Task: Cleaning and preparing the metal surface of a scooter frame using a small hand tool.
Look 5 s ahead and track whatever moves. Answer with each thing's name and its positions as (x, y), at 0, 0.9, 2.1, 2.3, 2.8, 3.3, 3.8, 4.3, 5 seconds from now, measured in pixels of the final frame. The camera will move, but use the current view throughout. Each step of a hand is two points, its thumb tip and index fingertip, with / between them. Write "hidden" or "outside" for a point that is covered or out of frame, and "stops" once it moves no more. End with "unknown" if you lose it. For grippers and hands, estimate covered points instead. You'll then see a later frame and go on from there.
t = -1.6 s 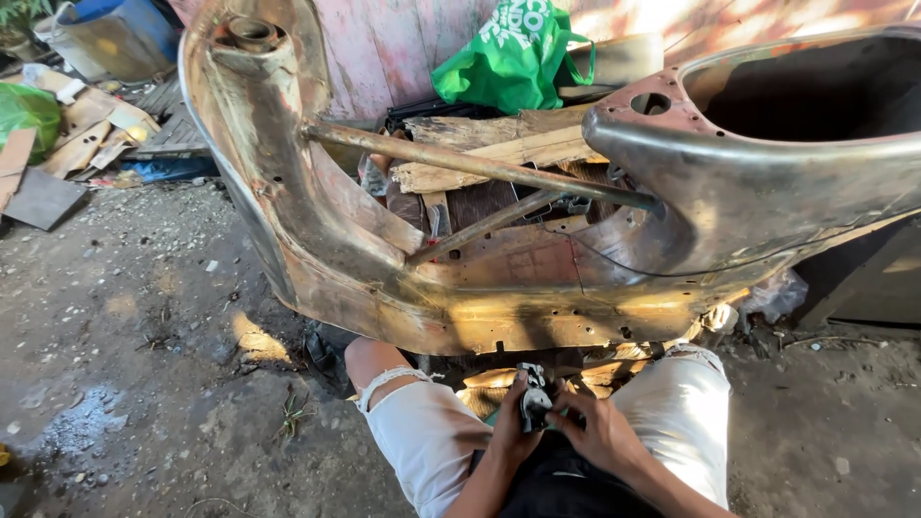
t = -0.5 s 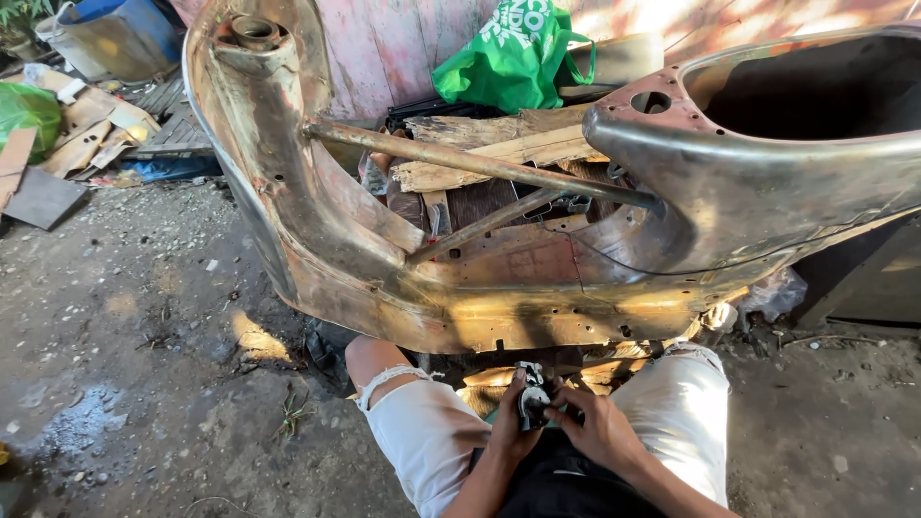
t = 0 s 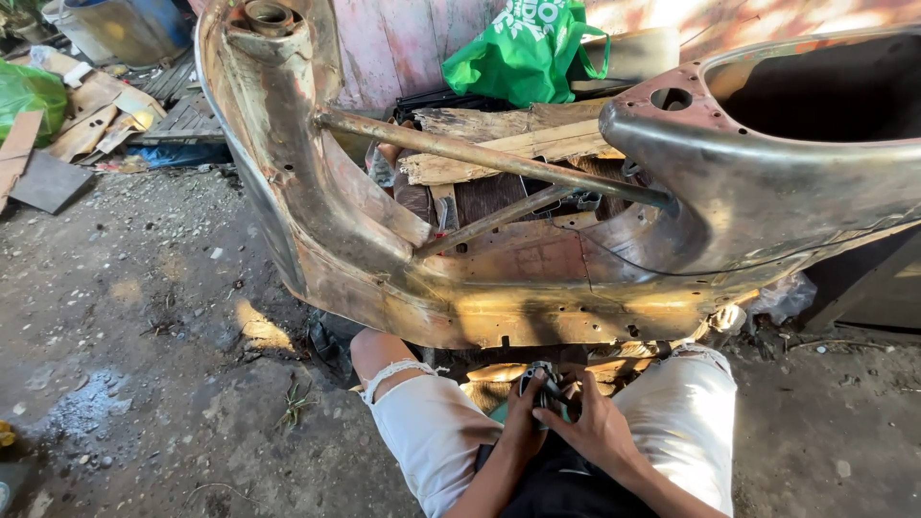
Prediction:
right hand: (541, 416)/(570, 378) (554, 412)/(560, 407) (557, 408)/(560, 400) (557, 410)/(563, 404) (556, 408)/(556, 399) (556, 417)/(558, 408) stops

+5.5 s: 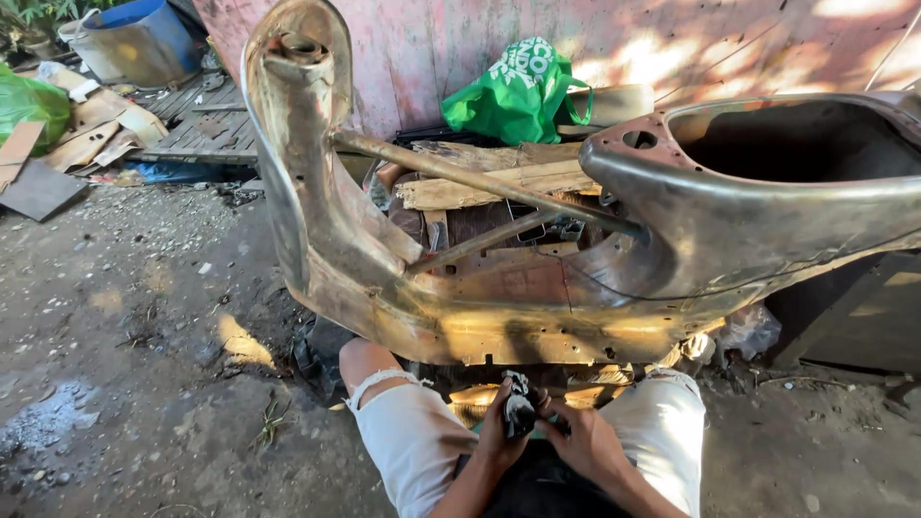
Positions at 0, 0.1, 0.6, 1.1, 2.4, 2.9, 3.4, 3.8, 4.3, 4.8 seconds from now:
right hand: (546, 427)/(547, 415) (547, 432)/(547, 418) (547, 432)/(549, 426) (548, 430)/(547, 423) (539, 418)/(540, 413) (535, 423)/(539, 414) (537, 425)/(541, 417) (537, 415)/(543, 408) stops

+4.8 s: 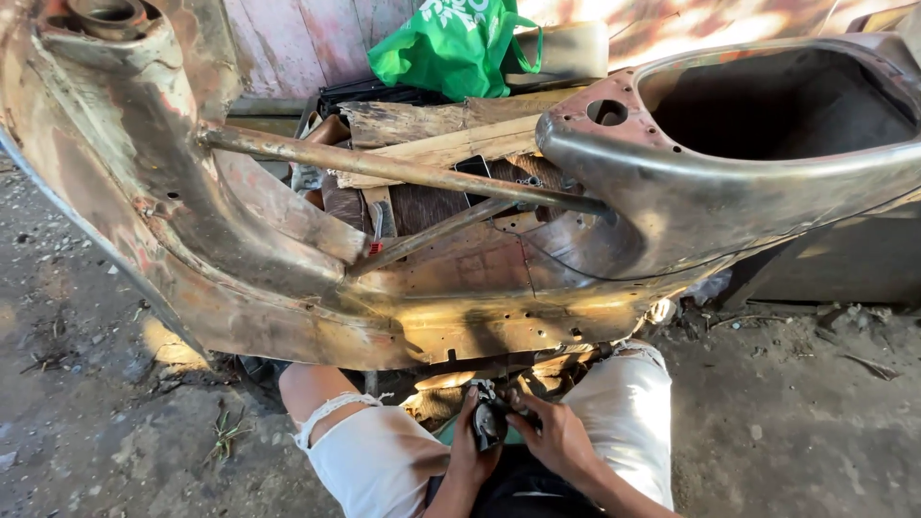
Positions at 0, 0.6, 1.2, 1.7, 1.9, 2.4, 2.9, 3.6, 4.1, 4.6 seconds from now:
small dark-handled hand tool: (522, 414) (522, 414) (516, 442) (514, 445) (518, 428) (514, 438) (514, 441) (517, 428) (516, 429) (520, 422)
right hand: (514, 421)/(515, 414) (515, 426)/(516, 414) (514, 447)/(511, 432) (510, 448)/(507, 432) (512, 440)/(510, 429) (511, 441)/(509, 424) (504, 443)/(504, 432) (512, 434)/(514, 425) (508, 436)/(508, 427) (520, 427)/(518, 419)

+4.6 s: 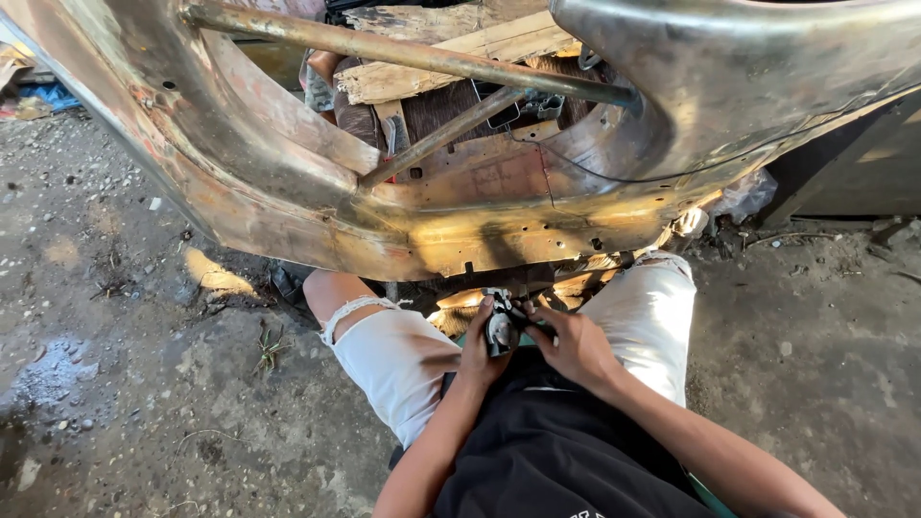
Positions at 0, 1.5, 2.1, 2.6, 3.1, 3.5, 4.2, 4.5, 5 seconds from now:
small dark-handled hand tool: (535, 324) (532, 326) (534, 329) (535, 324) (541, 340) (558, 325) (523, 318) (526, 318) (535, 324)
right hand: (535, 328)/(533, 322) (526, 339)/(525, 327) (526, 330)/(525, 324) (526, 336)/(525, 326) (533, 349)/(533, 340) (551, 332)/(551, 321) (500, 334)/(537, 295) (501, 336)/(542, 292) (515, 326)/(520, 311)

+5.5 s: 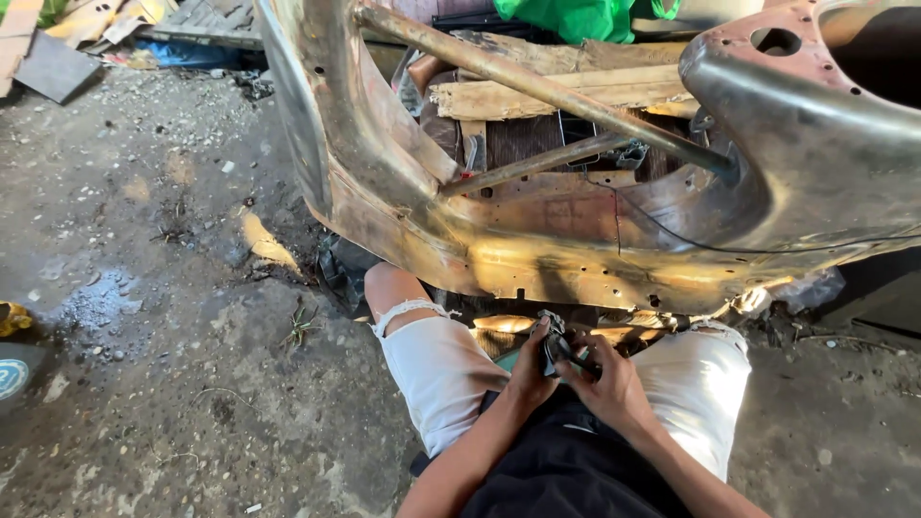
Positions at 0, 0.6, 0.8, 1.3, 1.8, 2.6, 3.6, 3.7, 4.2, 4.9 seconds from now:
left hand: (546, 322)/(563, 321) (548, 327)/(571, 331) (553, 334)/(574, 340) (555, 331)/(571, 334) (565, 334)/(574, 339) (551, 318)/(555, 337) (550, 326)/(568, 331) stops
right hand: (562, 374)/(577, 342) (552, 372)/(593, 329) (552, 364)/(598, 328) (562, 372)/(610, 330) (559, 354)/(602, 325) (555, 364)/(594, 344) (584, 361)/(589, 359) (577, 372)/(584, 365) (576, 373)/(582, 373) (582, 368)/(586, 360)

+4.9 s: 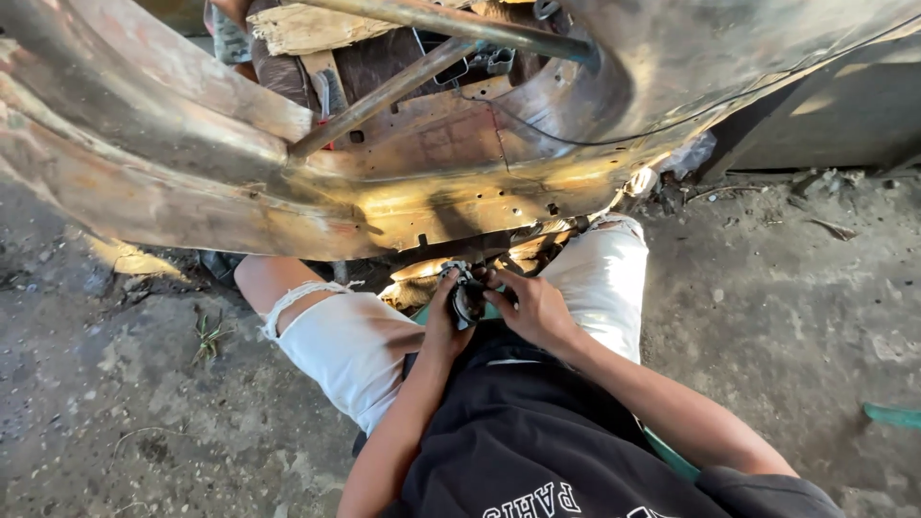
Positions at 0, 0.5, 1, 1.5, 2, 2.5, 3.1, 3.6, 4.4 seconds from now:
right hand: (487, 303)/(490, 293) (488, 302)/(490, 297) (484, 297)/(486, 289) (465, 306)/(494, 256) (462, 310)/(495, 253) (482, 295)/(484, 287) (480, 308)/(478, 298) (483, 307)/(484, 295) (491, 301)/(490, 294)

